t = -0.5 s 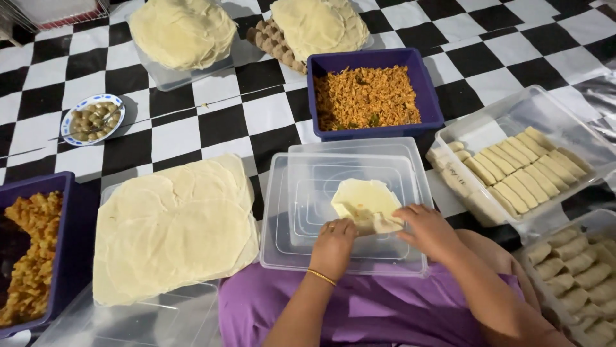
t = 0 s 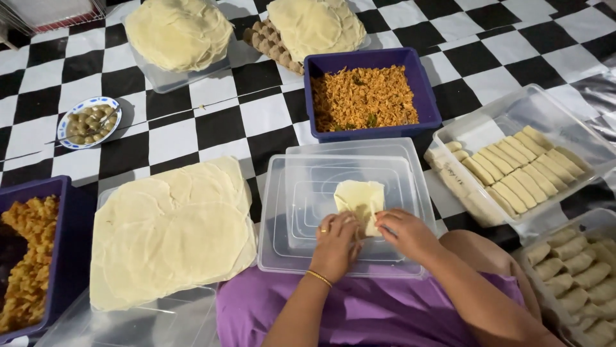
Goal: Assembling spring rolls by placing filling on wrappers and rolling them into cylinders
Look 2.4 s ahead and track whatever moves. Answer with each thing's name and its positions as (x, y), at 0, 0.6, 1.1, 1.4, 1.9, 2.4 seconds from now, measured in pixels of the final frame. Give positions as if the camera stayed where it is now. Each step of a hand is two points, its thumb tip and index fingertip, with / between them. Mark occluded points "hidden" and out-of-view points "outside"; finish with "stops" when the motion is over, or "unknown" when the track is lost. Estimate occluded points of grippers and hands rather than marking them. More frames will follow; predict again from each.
left hand: (360, 246)/(359, 226) (349, 234)/(348, 231) (350, 235)/(353, 232) (356, 250)/(357, 228) (353, 221)/(349, 215) (348, 215)/(342, 206)
right hand: (379, 228)/(379, 230) (366, 220)/(365, 215) (356, 217)/(357, 217) (368, 251)/(367, 230) (376, 220)/(375, 216) (376, 204)/(376, 203)

